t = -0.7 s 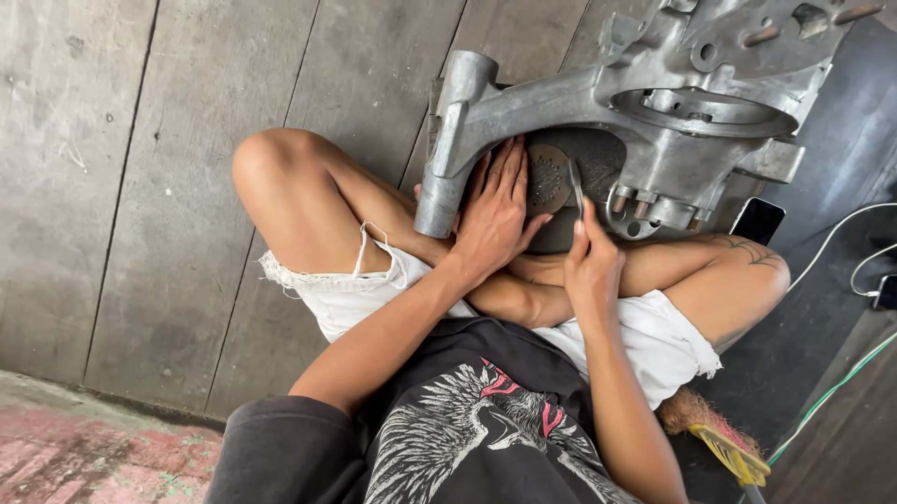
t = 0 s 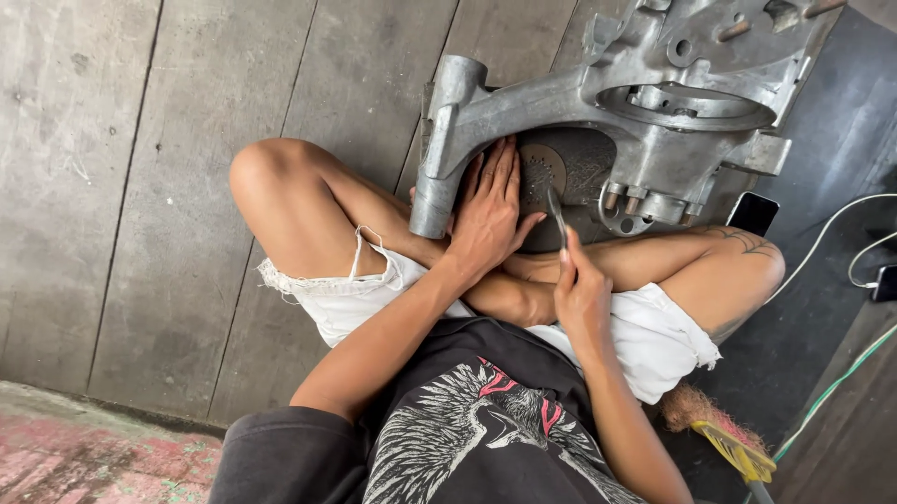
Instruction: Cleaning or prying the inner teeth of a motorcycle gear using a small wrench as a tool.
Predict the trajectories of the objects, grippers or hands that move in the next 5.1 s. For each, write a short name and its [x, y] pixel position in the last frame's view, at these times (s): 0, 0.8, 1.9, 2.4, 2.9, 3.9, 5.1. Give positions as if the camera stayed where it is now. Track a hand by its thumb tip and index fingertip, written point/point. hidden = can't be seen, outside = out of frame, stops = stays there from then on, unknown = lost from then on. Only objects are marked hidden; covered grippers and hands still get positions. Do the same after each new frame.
small slim metal tool: [558, 218] [569, 176] [569, 206] [571, 201] [567, 196] [562, 173] [549, 166]
right hand: [567, 253]/[566, 226] [576, 214]/[577, 188] [576, 245]/[577, 218] [577, 242]/[578, 214] [574, 234]/[573, 205] [572, 213]/[570, 184] [560, 206]/[559, 180]

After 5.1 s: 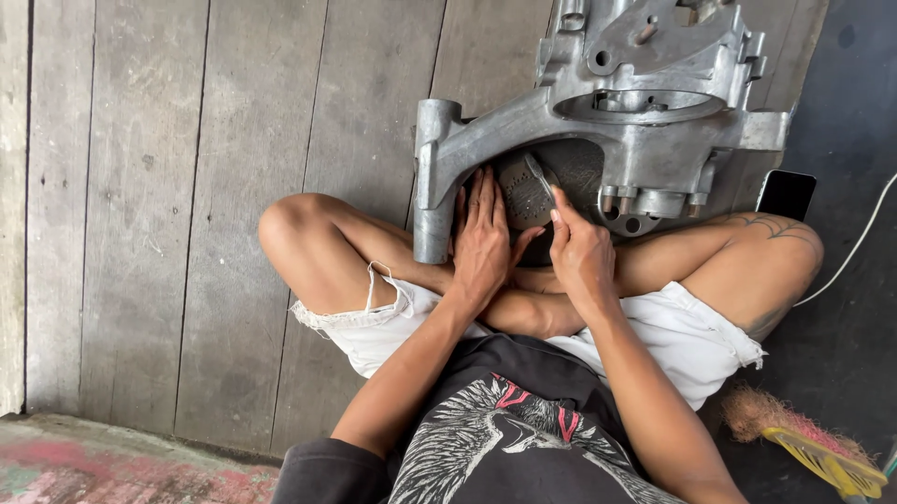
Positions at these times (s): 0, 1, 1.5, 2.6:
small slim metal tool: [541, 179] [528, 192] [531, 193] [533, 203]
right hand: [558, 216]/[554, 191] [549, 226]/[538, 197] [553, 229]/[544, 202] [553, 235]/[544, 209]

